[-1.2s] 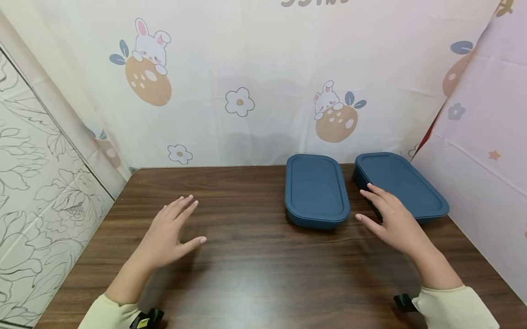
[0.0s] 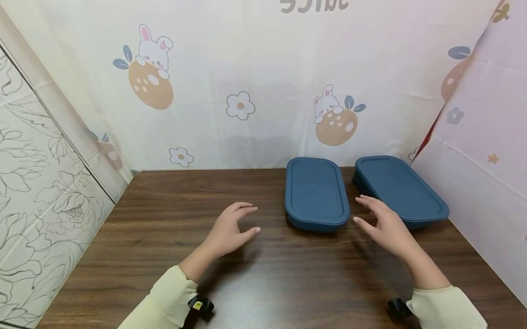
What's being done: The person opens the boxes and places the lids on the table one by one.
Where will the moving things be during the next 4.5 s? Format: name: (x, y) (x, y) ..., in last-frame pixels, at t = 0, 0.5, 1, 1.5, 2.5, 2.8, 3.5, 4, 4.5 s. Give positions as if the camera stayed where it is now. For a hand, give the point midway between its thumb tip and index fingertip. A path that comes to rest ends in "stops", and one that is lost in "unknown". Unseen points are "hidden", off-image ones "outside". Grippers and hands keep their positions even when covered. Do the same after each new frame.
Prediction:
blue plastic lid: (317, 190) (317, 190) (317, 190) (316, 190) (316, 192) (315, 193) (308, 197) (302, 200) (293, 203)
blue plastic box base: (317, 202) (317, 202) (317, 202) (316, 202) (316, 204) (314, 205) (308, 209) (302, 212) (294, 215)
left hand: (266, 220) (278, 215) (289, 206) (296, 195) (295, 191) (294, 193) (287, 198) (280, 201) (270, 206)
right hand: (364, 210) (363, 206) (361, 200) (357, 193) (354, 193) (354, 195) (348, 199) (341, 201) (333, 202)

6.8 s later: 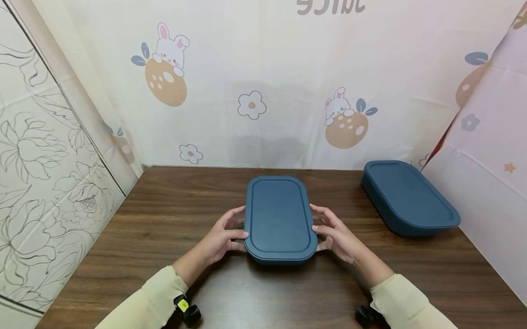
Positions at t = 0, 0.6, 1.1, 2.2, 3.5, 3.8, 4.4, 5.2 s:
left hand: (254, 221) (253, 227) (253, 227) (253, 239) (293, 270) (289, 268) (289, 266) (285, 254)
right hand: (320, 217) (319, 223) (319, 223) (327, 233) (314, 266) (312, 264) (311, 263) (314, 254)

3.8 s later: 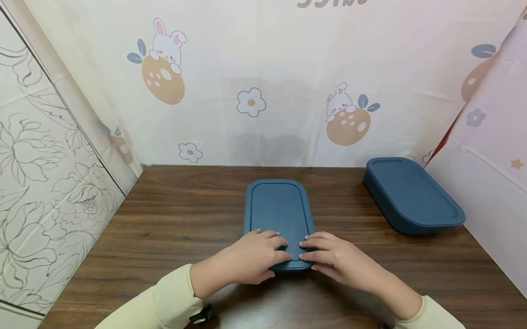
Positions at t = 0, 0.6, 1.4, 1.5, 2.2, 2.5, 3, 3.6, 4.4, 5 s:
blue plastic lid: (278, 221) (279, 222) (277, 219) (277, 218) (273, 213) (271, 210) (269, 208) (263, 206) (252, 200) (242, 193)
left hand: (291, 269) (290, 267) (287, 255) (286, 255) (276, 247) (269, 245) (260, 244) (253, 241) (242, 233) (232, 226)
right hand: (315, 265) (313, 264) (316, 255) (319, 253) (326, 243) (329, 240) (336, 233) (338, 227) (321, 234) (319, 235)

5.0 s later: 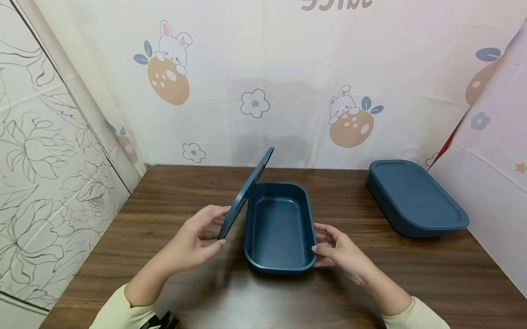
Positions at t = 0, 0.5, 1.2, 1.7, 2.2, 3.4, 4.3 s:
blue plastic lid: (245, 193) (232, 189) (216, 188) (211, 191) (204, 189) (179, 187) (168, 187)
blue plastic box base: (279, 228) (279, 228) (279, 229) (282, 227) (279, 222) (263, 219) (244, 209)
left hand: (235, 226) (220, 215) (201, 207) (191, 206) (183, 207) (159, 210) (150, 208)
right hand: (322, 237) (321, 238) (321, 238) (323, 238) (321, 234) (302, 227) (280, 215)

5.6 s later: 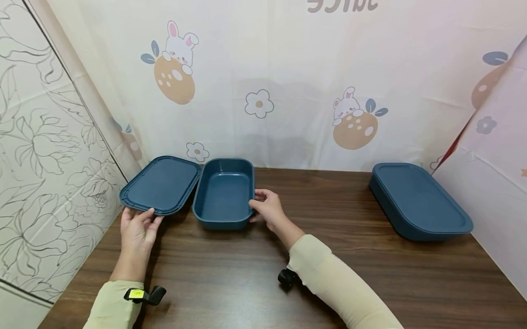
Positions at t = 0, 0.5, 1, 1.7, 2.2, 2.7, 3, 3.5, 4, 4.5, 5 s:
blue plastic box base: (225, 194) (218, 191) stops
left hand: (149, 203) (153, 204) (150, 204) (155, 214) (156, 218) (177, 215) (185, 219) (198, 225) (210, 233) (224, 239) (238, 240)
right hand: (258, 199) (250, 194) (248, 190) (248, 190) (249, 194) (255, 200) (258, 203) (263, 207) (271, 213) (281, 217) (291, 221)

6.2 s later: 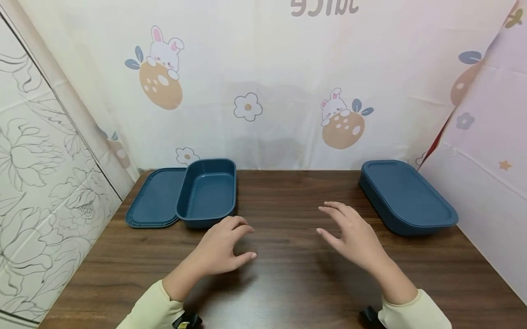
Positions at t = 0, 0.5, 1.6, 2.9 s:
left hand: (262, 245) (281, 247) (305, 247) (340, 240)
right hand: (327, 221) (345, 226) (384, 221) (436, 209)

